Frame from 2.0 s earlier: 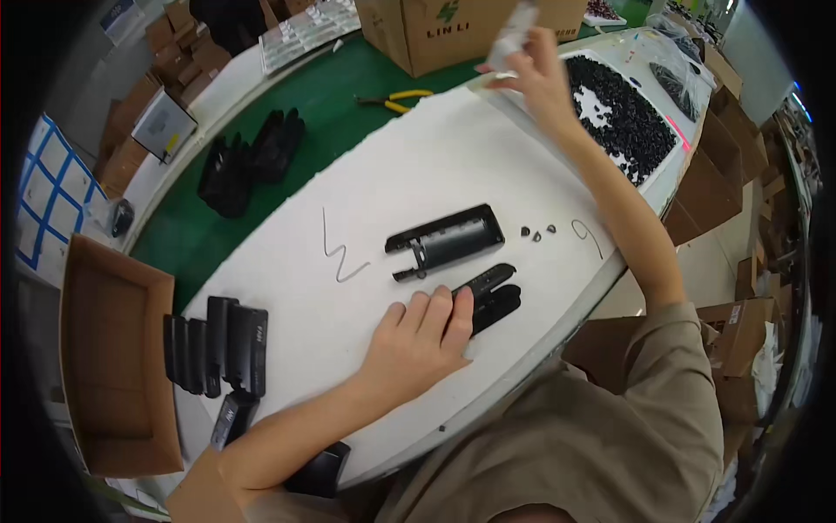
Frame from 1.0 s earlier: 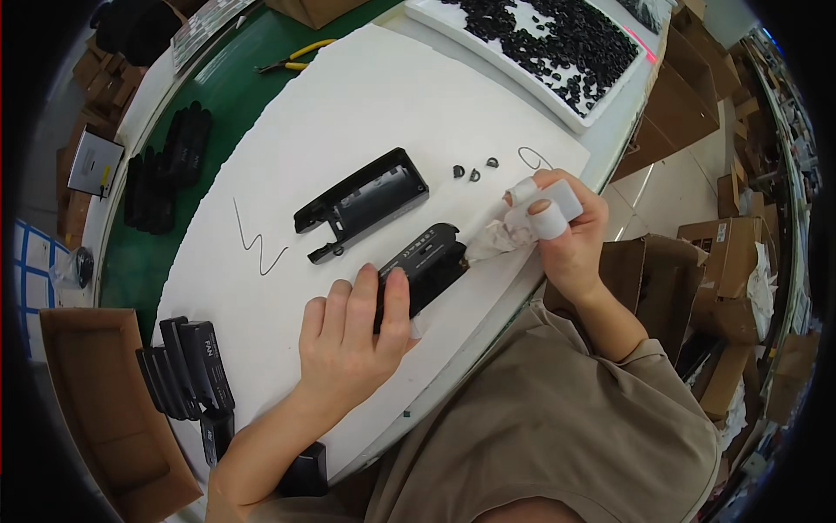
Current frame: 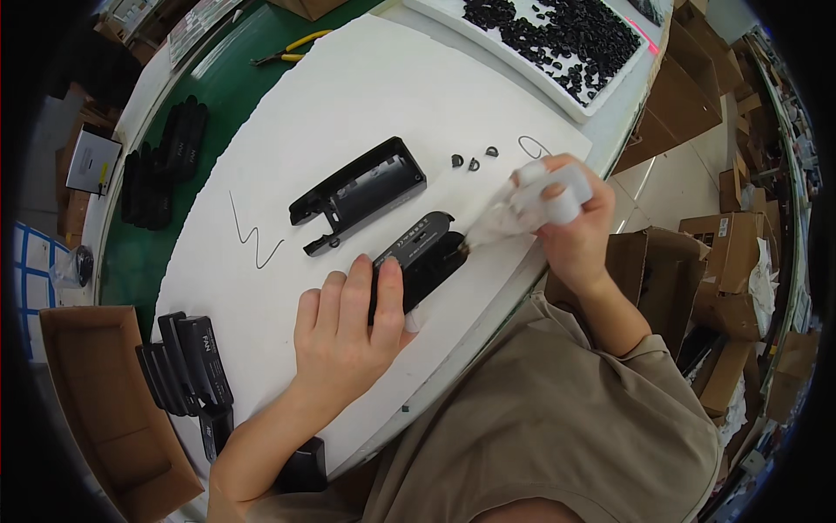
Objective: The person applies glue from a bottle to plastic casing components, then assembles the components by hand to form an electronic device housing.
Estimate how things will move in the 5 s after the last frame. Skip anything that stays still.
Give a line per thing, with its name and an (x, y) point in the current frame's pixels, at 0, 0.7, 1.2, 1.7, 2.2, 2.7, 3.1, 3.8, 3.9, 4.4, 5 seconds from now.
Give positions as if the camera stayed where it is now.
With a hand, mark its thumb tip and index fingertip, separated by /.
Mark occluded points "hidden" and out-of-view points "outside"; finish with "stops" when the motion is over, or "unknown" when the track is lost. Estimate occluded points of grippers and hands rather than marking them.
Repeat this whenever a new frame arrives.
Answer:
small white glue bottle: (529, 207) (493, 32) (458, 13) (435, 46) (424, 15) outside outside (421, 1) stops
black plastic fan casing: (415, 265) (412, 280) (459, 272) (458, 279) (453, 274) (459, 269) (458, 268) (457, 264) stops
small black plastic piece: (457, 161) (457, 161) (457, 161) (457, 161) (457, 161) (457, 161) (457, 161) (457, 161) (457, 161) (453, 155) (445, 109)
left hand: (400, 302)/(389, 258) (414, 352)/(383, 264) (445, 359)/(465, 300) (389, 329)/(386, 306) (402, 331)/(390, 313) (410, 329)/(394, 309) (413, 326)/(396, 308) (406, 327)/(395, 307) (404, 321)/(395, 303) (402, 317)/(394, 304) (402, 325)/(395, 302)
right hand: (538, 183)/(523, 170) (531, 50)/(482, 37) (459, 25)/(430, 29) (431, 73)/(432, 44) (430, 36)/(436, 20) (408, 18)/outside (430, 19)/outside (501, 88)/(474, 68) (502, 137)/(476, 121) (480, 148)/(462, 140) (461, 109)/(464, 95)

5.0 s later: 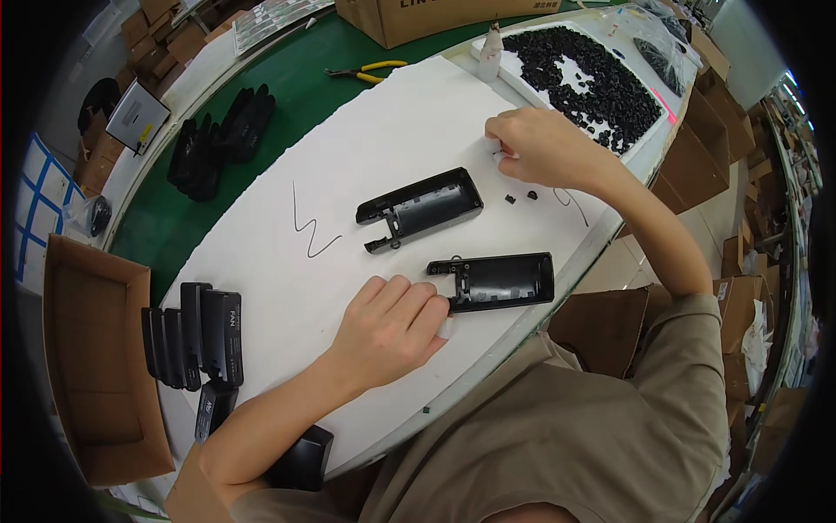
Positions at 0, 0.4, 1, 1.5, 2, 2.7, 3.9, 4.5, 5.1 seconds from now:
black plastic fan casing: (494, 281) (481, 265) (486, 259) (482, 262) (484, 259) (481, 255) (480, 248) stops
black plastic fan casing: (422, 208) (422, 208) (422, 208) (422, 208) (422, 208) (422, 208) (380, 216) (373, 195) (371, 172)
left hand: (431, 334)/(434, 309) (419, 317)/(428, 300) (432, 309)/(420, 321) (426, 311)/(427, 310) (431, 308)/(423, 317) (428, 310)/(426, 312) (340, 170)/(357, 198) (368, 181)/(354, 204) (362, 203)/(352, 200)
right hand: (509, 155)/(513, 144) (523, 240)/(513, 212) (484, 317)/(466, 289) (481, 316)/(465, 293) (482, 313)/(467, 304) (496, 306)/(480, 288) (480, 299)/(465, 296) unknown

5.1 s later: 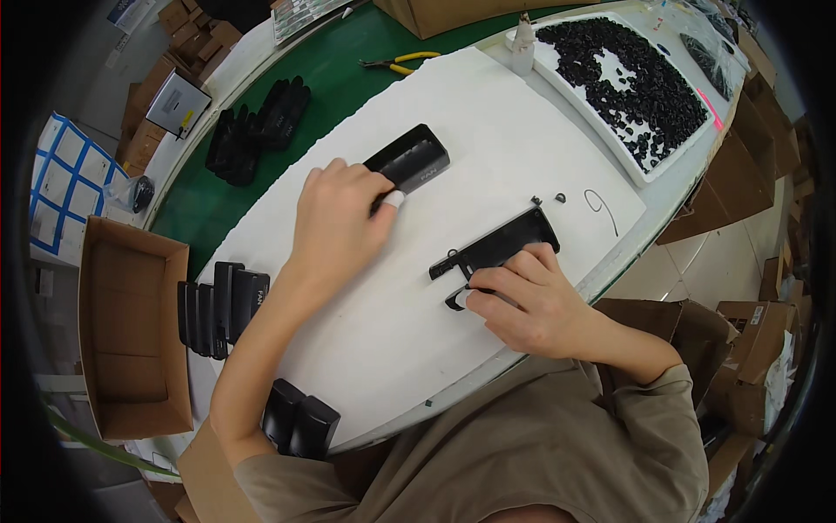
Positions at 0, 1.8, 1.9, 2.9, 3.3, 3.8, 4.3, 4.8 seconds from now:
black plastic fan casing: (496, 251) (494, 266) (495, 266) (500, 261) (498, 261) (498, 262) (492, 264) (486, 269)
black plastic fan casing: (402, 165) (342, 80) (325, 104) stops
bunch of black plastic casings: (230, 149) (230, 149) (230, 149) (234, 145) (230, 145) (188, 42) outside hidden
left hand: (387, 197)/(378, 193) (306, 88)/(312, 79) (301, 101)/(309, 95) (243, 149)/(215, 149) (237, 151)/(217, 150) (159, 72)/(213, 34) outside outside
right hand: (492, 306)/(478, 296) (503, 326)/(480, 317) (501, 327)/(479, 318) (505, 331)/(486, 316) (503, 328)/(488, 314) (503, 328)/(484, 314) (498, 325)/(478, 316) (495, 339)/(472, 319)

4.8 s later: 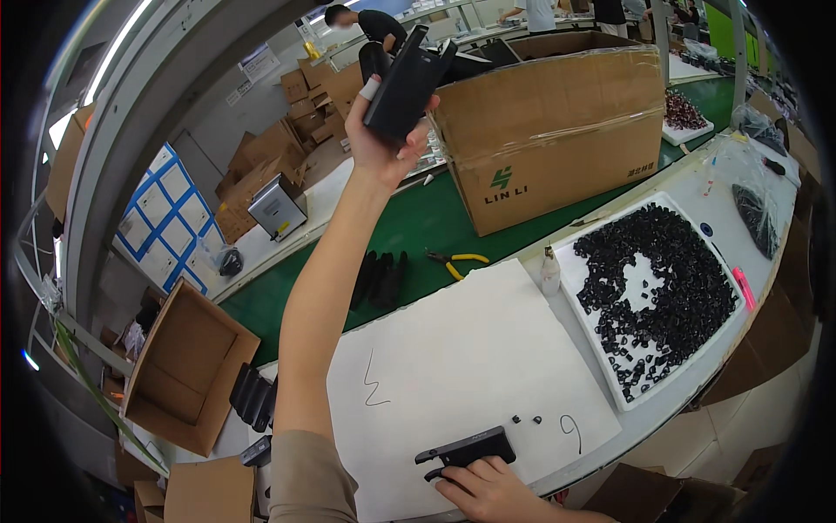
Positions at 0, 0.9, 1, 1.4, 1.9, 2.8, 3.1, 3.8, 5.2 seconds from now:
bunch of black plastic casings: (405, 85) (404, 63) (390, 91) (399, 168) (436, 56) hidden hidden hidden hidden
black plastic fan casing: hidden hidden hidden hidden hidden (683, 221) (689, 229) (703, 146) hidden
left hand: (368, 78)/(426, 80) (383, 45)/(426, 53) (363, 78)/(418, 78) (364, 145)/(455, 142) (433, 40)/(422, 53) (533, 82)/(518, 64) (670, 233)/(672, 185) (689, 159)/(688, 134) (313, 330)/(292, 298)
right hand: (456, 499)/(442, 481) (460, 493)/(444, 479) (458, 493)/(442, 480) (458, 491)/(443, 479) (455, 495)/(440, 483) (446, 500)/(437, 487) (446, 501)/(439, 488) (440, 497)/(434, 485) (463, 498)/(462, 486)

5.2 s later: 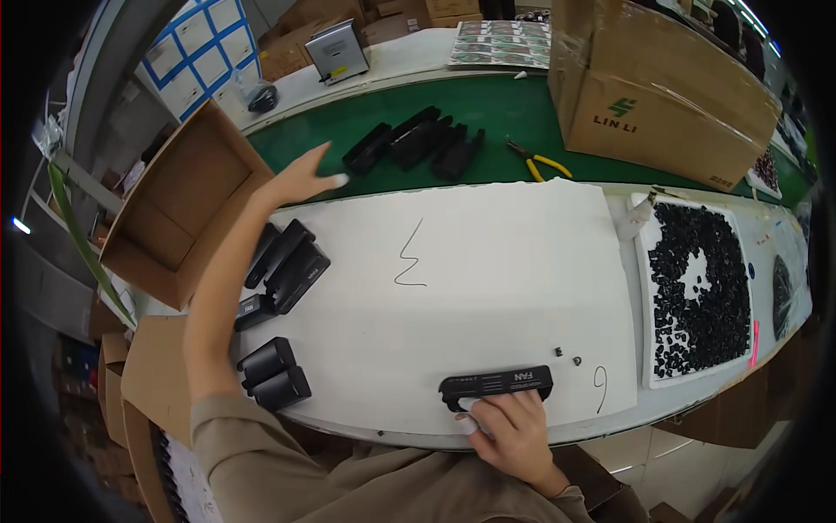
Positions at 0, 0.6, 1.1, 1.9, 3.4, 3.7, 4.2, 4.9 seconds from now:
bunch of black plastic casings: (405, 136) (410, 122) (406, 113) (518, 87) (689, 12) (668, 34) (688, 56) hidden
left hand: (342, 184)/(327, 143) (418, 129)/(392, 110) (408, 126)/(384, 96) (456, 67)/(543, 89) outside/(727, 49) outside/(706, 79) outside/(713, 88) (598, 11)/(589, 22)
right hand: (465, 423)/(472, 411) (470, 416)/(481, 408) (470, 417)/(477, 402) (462, 417)/(470, 404) (457, 417)/(461, 399) stops

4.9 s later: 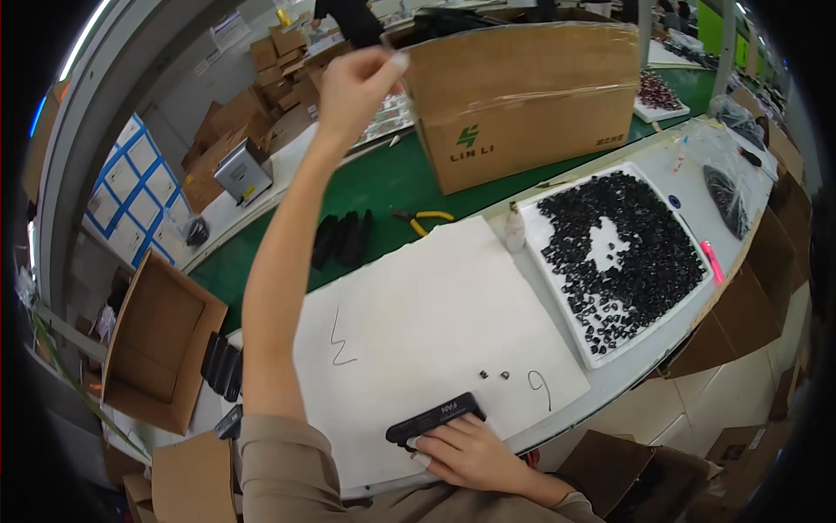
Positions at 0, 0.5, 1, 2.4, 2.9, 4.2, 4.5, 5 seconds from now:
black plastic fan casing: (435, 418) (438, 423) (438, 422) (437, 423) (432, 421) (443, 398) (444, 394) (446, 392)
black plastic fan casing: (355, 239) (355, 239) (338, 173) (509, 19) hidden hidden hidden hidden
black plastic fan casing: (330, 241) (327, 236) (298, 167) (469, 9) hidden hidden hidden hidden
left hand: (405, 65)/(406, 77) (340, 239)/(314, 224) (298, 167)/(322, 157) outside outside (410, 438)/(426, 381) (406, 427)/(428, 381) (411, 427)/(424, 374)
right hand: (424, 460)/(420, 444) (426, 462)/(426, 449) (429, 461)/(425, 445) (428, 467)/(419, 447) (425, 464)/(414, 442) (437, 440)/(415, 421) (431, 441)/(409, 419) (446, 438)/(422, 424)

